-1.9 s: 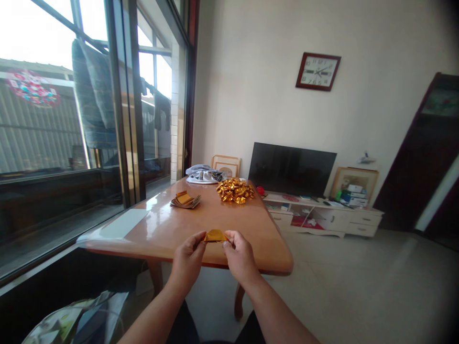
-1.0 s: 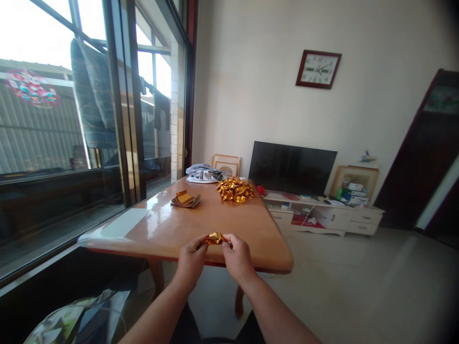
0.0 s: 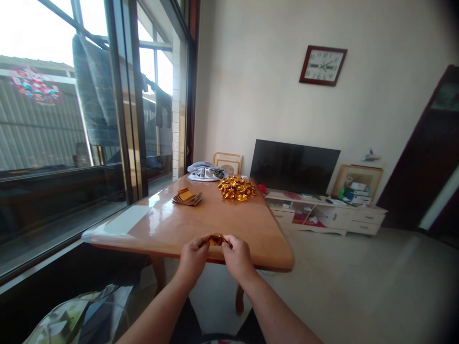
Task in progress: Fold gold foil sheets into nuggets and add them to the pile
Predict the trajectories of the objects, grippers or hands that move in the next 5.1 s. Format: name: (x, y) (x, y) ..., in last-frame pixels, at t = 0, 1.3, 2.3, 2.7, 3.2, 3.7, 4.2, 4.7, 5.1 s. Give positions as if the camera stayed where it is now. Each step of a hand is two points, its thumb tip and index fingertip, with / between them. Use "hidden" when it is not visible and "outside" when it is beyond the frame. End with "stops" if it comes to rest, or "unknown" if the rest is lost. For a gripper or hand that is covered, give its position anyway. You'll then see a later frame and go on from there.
gold foil nugget: (216, 240) (231, 210) (230, 209) (230, 209) (230, 211) (230, 210) (234, 208) stops
left hand: (211, 242)/(214, 236) (228, 208)/(229, 213) (227, 207)/(229, 208) (226, 210)/(228, 209) (224, 211)/(226, 206) (226, 210)/(227, 209) (225, 198)/(227, 204) (228, 201)/(230, 205) (231, 206)/(230, 206)
right hand: (225, 244)/(219, 239) (240, 209)/(238, 215) (237, 211)/(234, 215) (236, 210)/(234, 215) (236, 210)/(233, 215) (236, 210)/(233, 216) (240, 208)/(239, 211) stops

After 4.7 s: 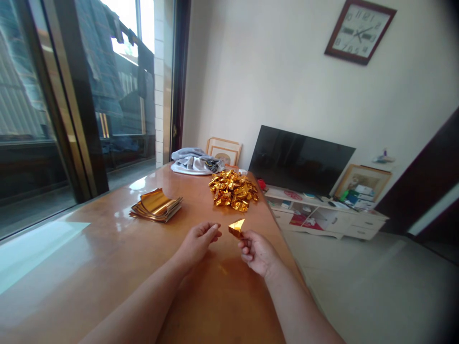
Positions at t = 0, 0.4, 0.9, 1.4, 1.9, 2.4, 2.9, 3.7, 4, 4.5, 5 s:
gold foil nugget: (237, 228) (234, 231) (226, 233) (224, 235) (221, 235) (216, 234) (216, 235) (220, 236) (223, 237) stops
left hand: (221, 227)/(223, 229) (224, 235)/(223, 230) (221, 238)/(223, 238) (217, 240)/(221, 236) (216, 234)/(213, 244) (212, 232)/(210, 239) (211, 233)/(210, 241) (215, 231)/(218, 238) (215, 237)/(219, 235) (215, 239)/(217, 238) (228, 252)/(226, 230)
right hand: (242, 235)/(239, 237) (242, 232)/(239, 238) (235, 233)/(230, 235) (234, 234)/(229, 241) (235, 232)/(231, 244) (227, 241)/(222, 239) (227, 242)/(223, 248) (227, 239)/(225, 239) (229, 238)/(228, 238) (230, 239)/(229, 240) (232, 236)/(232, 241)

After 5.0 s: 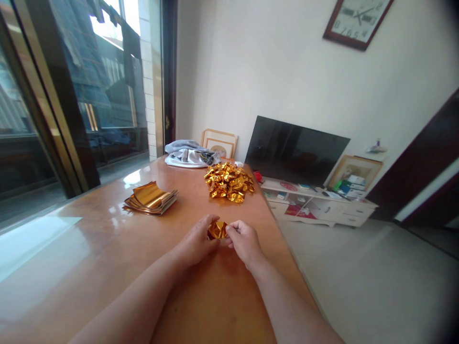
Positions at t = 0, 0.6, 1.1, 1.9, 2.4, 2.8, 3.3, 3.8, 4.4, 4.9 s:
left hand: (223, 241)/(221, 221) (219, 240)/(221, 225) (221, 232)/(220, 226) (216, 232)/(217, 225) (217, 228)/(220, 224) (214, 230)/(219, 219) (213, 229)/(213, 225) (210, 229)/(213, 228) (213, 229)/(216, 229) (213, 223)/(214, 231)
right hand: (227, 226)/(227, 231) (227, 226)/(227, 231) (225, 228)/(225, 233) (229, 228)/(227, 229) (228, 229)/(222, 220) (228, 229)/(223, 217) (229, 229)/(225, 227) (229, 232)/(228, 220) (230, 232)/(230, 213) (227, 227)/(230, 211)

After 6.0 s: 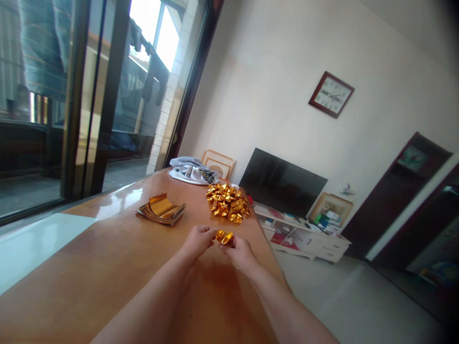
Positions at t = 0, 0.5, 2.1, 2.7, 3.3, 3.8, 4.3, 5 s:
gold foil nugget: (224, 238) (217, 232) (234, 215) hidden hidden hidden hidden hidden
left hand: (219, 230)/(217, 239) (213, 225)/(213, 230) (211, 231)/(210, 237) (210, 232)/(210, 237) (214, 231)/(210, 237) (208, 228)/(204, 229) unknown
right hand: (220, 246)/(220, 240) (225, 234)/(225, 244) (235, 206)/(233, 211) (235, 221)/(235, 226) (238, 240)/(237, 250) (232, 243)/(232, 252) (230, 248)/(230, 256) (229, 252)/(230, 258)

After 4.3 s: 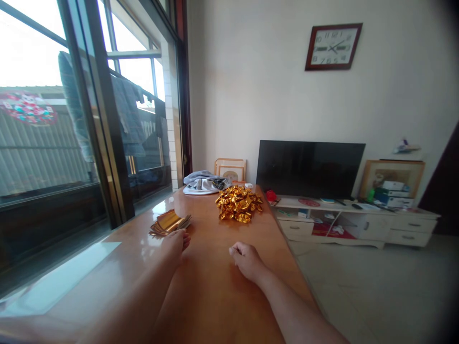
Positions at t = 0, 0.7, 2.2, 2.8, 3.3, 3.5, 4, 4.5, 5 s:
gold foil sheet: (169, 220) (169, 220) hidden (172, 219) (208, 208) (228, 235) (229, 245) stops
right hand: (232, 250)/(234, 258) (232, 254)/(234, 261) (232, 255)/(234, 261) (232, 256)/(234, 261) (235, 247)/(236, 255) (245, 241)/(244, 243) (247, 244)/(245, 247) (246, 263)/(238, 257) (241, 260)/(240, 262)

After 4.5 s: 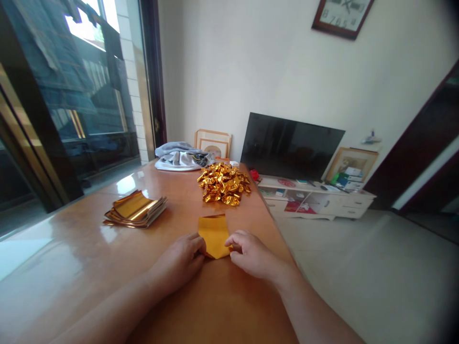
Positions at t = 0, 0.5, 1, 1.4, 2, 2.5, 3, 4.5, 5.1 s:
left hand: (200, 257)/(204, 260) (201, 254)/(202, 257) (200, 255)/(202, 258) (205, 257)/(201, 260) (206, 254)/(198, 264) (206, 255)/(196, 265) (206, 252)/(197, 264) (211, 235)/(204, 245) (201, 239)/(195, 240)
right hand: (236, 255)/(227, 249) (230, 252)/(229, 255) (230, 253)/(230, 260) (231, 254)/(230, 260) (231, 253)/(230, 260) (231, 253)/(232, 260) (232, 253)/(235, 261) (220, 249)/(218, 256) (217, 248)/(215, 245)

